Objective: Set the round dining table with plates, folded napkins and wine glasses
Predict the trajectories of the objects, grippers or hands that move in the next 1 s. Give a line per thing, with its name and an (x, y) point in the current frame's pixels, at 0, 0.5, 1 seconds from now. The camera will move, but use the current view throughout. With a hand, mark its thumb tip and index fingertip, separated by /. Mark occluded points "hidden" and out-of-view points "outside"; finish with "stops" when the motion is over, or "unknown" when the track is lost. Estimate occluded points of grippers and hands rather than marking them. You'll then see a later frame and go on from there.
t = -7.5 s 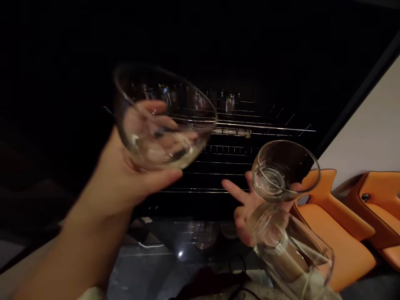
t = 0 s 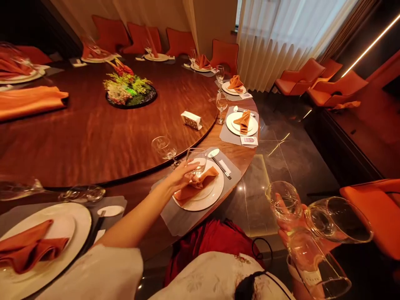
clear glass tumbler: (339, 221) (317, 144) (307, 106)
clear glass tumbler: (314, 265) (305, 169) (300, 124)
clear glass tumbler: (284, 203) (280, 148) (278, 117)
clear glass tumbler: (196, 166) (196, 148) (201, 142)
left hand: (193, 167)/(192, 163) (203, 151)/(192, 149) (213, 152)/(204, 149)

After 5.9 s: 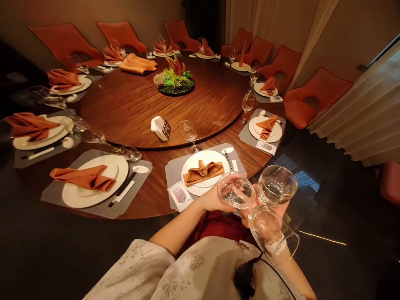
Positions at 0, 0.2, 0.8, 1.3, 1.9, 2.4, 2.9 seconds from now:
clear glass tumbler: hidden (290, 176) (311, 138) (302, 119) (335, 94) (270, 90) (279, 79)
clear glass tumbler: hidden (291, 216) (315, 156) (313, 138) (332, 119) (316, 90) (308, 76)
clear glass tumbler: (236, 193) (242, 172) (209, 142) (205, 143) stops
left hand: (234, 216)/(243, 179) (244, 185)/(243, 160) (215, 146)/(206, 141) (246, 140)/(237, 139) (319, 114)/(308, 109) (253, 113)/(245, 113) unknown

